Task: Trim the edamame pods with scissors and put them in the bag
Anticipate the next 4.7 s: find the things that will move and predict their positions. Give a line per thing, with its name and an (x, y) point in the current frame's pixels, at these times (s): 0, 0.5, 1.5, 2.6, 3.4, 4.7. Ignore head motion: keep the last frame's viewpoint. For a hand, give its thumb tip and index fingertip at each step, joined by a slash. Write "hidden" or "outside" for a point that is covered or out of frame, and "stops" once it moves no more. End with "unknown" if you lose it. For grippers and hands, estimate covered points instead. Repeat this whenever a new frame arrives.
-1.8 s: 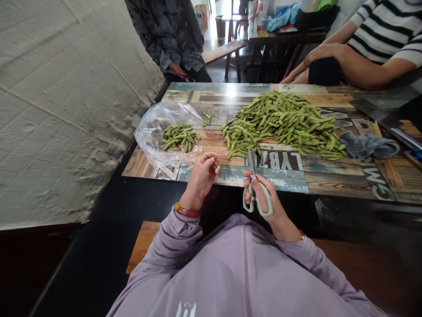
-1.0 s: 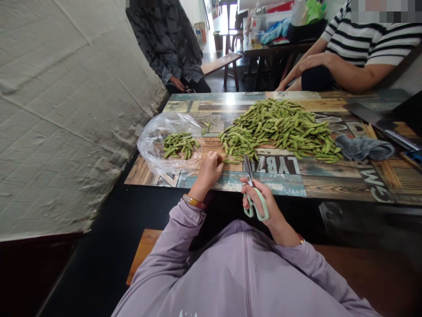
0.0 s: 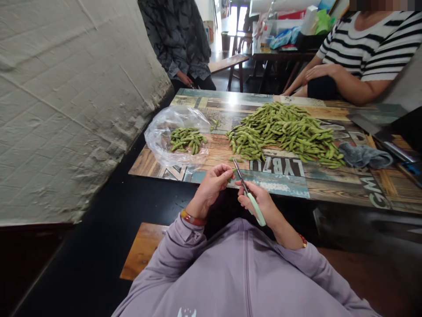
mint-handled scissors: (249, 193) (249, 193) (253, 194) (252, 195) (255, 191) (257, 190)
green edamame pod: (232, 173) (233, 174) (238, 175) (235, 171) (221, 174) hidden
left hand: (237, 171)/(232, 174) (238, 174)/(234, 178) (246, 174)/(238, 180) (237, 171)/(228, 170) (227, 167)/(222, 167) (238, 167)/(237, 166)
right hand: (237, 197)/(235, 186) (237, 199)/(235, 186) (242, 197)/(241, 196) (240, 200)/(239, 188) (246, 190)/(243, 184) (249, 189)/(246, 184)

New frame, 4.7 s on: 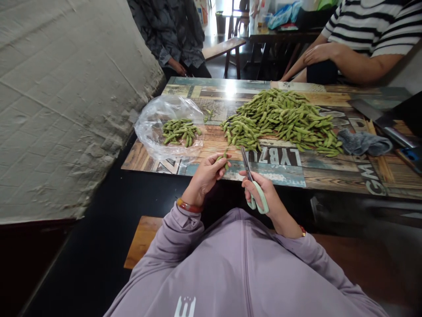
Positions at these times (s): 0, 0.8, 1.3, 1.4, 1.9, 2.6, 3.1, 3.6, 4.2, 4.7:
mint-handled scissors: (252, 181) (247, 187) (245, 188) (245, 188) (244, 187) (247, 186) (244, 185) (246, 183) (261, 172) (262, 172)
green edamame pod: (223, 158) (219, 168) (222, 167) (222, 168) (227, 169) (219, 162) (225, 164) (225, 163) hidden hidden
left hand: (231, 159)/(231, 158) (232, 171)/(226, 171) (230, 168)/(231, 170) (231, 169)/(229, 172) (235, 168)/(230, 176) (222, 162)/(216, 161) (226, 164)/(219, 163) (225, 163)/(219, 163) (244, 151)/(246, 152) (238, 155)/(237, 158)
right hand: (243, 181)/(240, 176) (235, 193)/(235, 182) (234, 194)/(233, 184) (234, 194)/(233, 185) (233, 193)/(231, 181) (235, 189)/(234, 180) (232, 189)/(232, 178) (235, 184)/(234, 178) (256, 169)/(250, 165) (257, 170)/(250, 165)

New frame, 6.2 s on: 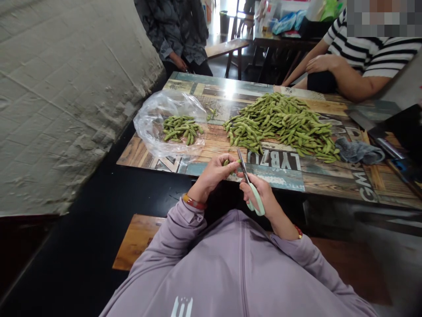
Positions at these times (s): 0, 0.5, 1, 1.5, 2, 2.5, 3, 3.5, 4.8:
mint-handled scissors: (249, 182) (248, 185) (247, 186) (256, 181) (263, 175) (262, 175) (262, 175) (262, 176) (261, 178)
green edamame pod: (231, 163) (223, 160) (231, 165) (224, 164) hidden hidden hidden hidden hidden
green edamame pod: hidden hidden hidden hidden hidden hidden hidden (221, 139) (229, 152)
left hand: (242, 163)/(236, 167) (230, 157)/(223, 158) (236, 161)/(228, 165) (229, 158)/(223, 160) (192, 118)/(186, 109) (235, 138)/(231, 138) (230, 145)/(233, 142) (219, 137)/(221, 139) (232, 154)/(228, 156)
right hand: (239, 183)/(237, 177) (237, 189)/(235, 179) (236, 190)/(234, 179) (247, 179)/(244, 173) (258, 173)/(251, 168) (259, 173)/(251, 169) (258, 173)/(251, 168) (257, 173)/(250, 169) (255, 176)/(249, 172)

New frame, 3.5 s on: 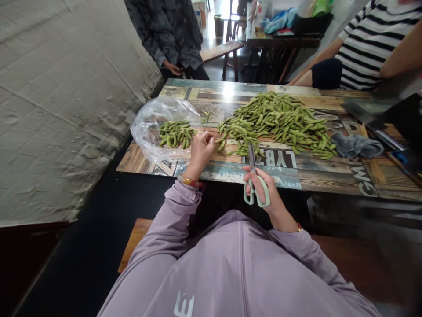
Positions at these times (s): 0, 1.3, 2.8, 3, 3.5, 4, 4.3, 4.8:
mint-handled scissors: (255, 175) (254, 178) (243, 188) (242, 187) (246, 184) (240, 187) (239, 186) (242, 182)
green edamame pod: (216, 141) (222, 153) (228, 169) (228, 168) (223, 164) (226, 164) (225, 164) (221, 161)
left hand: (213, 139)/(216, 141) (224, 155)/(221, 157) (236, 171)/(230, 177) (236, 170)/(229, 176) (227, 162)/(221, 163) (224, 161)/(218, 164) (225, 162)/(219, 165) (221, 157)/(216, 160)
right hand: (250, 173)/(244, 169) (247, 176)/(242, 172) (231, 190)/(232, 188) (231, 188)/(231, 186) (236, 185)/(234, 180) (228, 191)/(228, 181) (228, 189)/(228, 181) (234, 181)/(231, 177)

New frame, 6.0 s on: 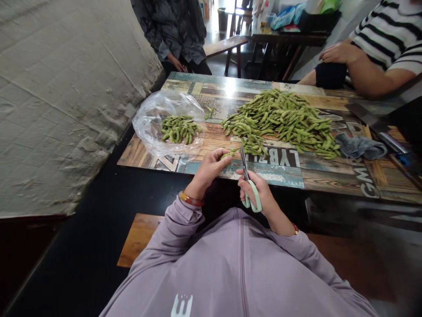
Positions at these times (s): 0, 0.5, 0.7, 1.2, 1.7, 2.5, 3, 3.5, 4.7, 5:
mint-handled scissors: (248, 180) (246, 183) (246, 184) (247, 181) (247, 183) (250, 180) (262, 176) (262, 174) (256, 178) (251, 181)
green edamame pod: (228, 155) (230, 162) (230, 164) (230, 160) (226, 156) (235, 161) hidden hidden hidden hidden
left hand: (237, 157)/(233, 159) (242, 164)/(235, 168) (244, 166)/(234, 169) (240, 163)/(232, 166) (231, 154)/(223, 158) (236, 158)/(229, 161) (243, 146)/(240, 148) (245, 153)/(246, 154) (241, 155)/(237, 158) (246, 160)/(239, 165)
right hand: (239, 180)/(237, 174) (234, 187)/(234, 177) (234, 187)/(234, 179) (238, 182)/(235, 176) (236, 186)/(235, 176) (242, 181)/(238, 177) (259, 171)/(251, 168) (258, 170)/(251, 167) (247, 179)/(243, 171) (240, 186)/(239, 174)

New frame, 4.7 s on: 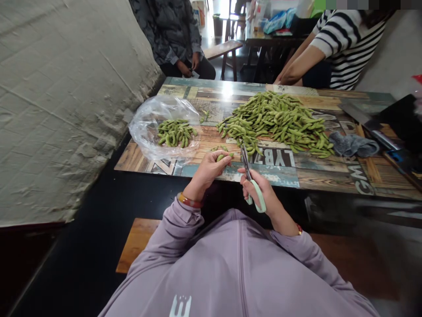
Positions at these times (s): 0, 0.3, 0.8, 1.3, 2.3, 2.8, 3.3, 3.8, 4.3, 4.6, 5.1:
green edamame pod: (223, 158) (226, 162) (225, 165) (217, 157) (228, 165) (230, 164) (230, 163) (201, 157) hidden hidden hidden
left hand: (236, 157)/(232, 160) (240, 162)/(234, 167) (240, 166)/(234, 172) (227, 157)/(219, 158) (236, 164)/(228, 168) (234, 162)/(226, 167) (235, 163)/(227, 166) (210, 146)/(205, 147) (219, 151)/(221, 153) (228, 149)/(224, 149) (231, 157)/(225, 155)
right hand: (242, 181)/(239, 173) (235, 188)/(235, 176) (234, 187)/(234, 182) (236, 184)/(234, 176) (234, 187)/(233, 177) (235, 188)/(233, 176) (235, 185)/(233, 178) (246, 173)/(241, 170) (246, 172)/(241, 170) (246, 172)/(241, 170) (238, 190)/(238, 178)

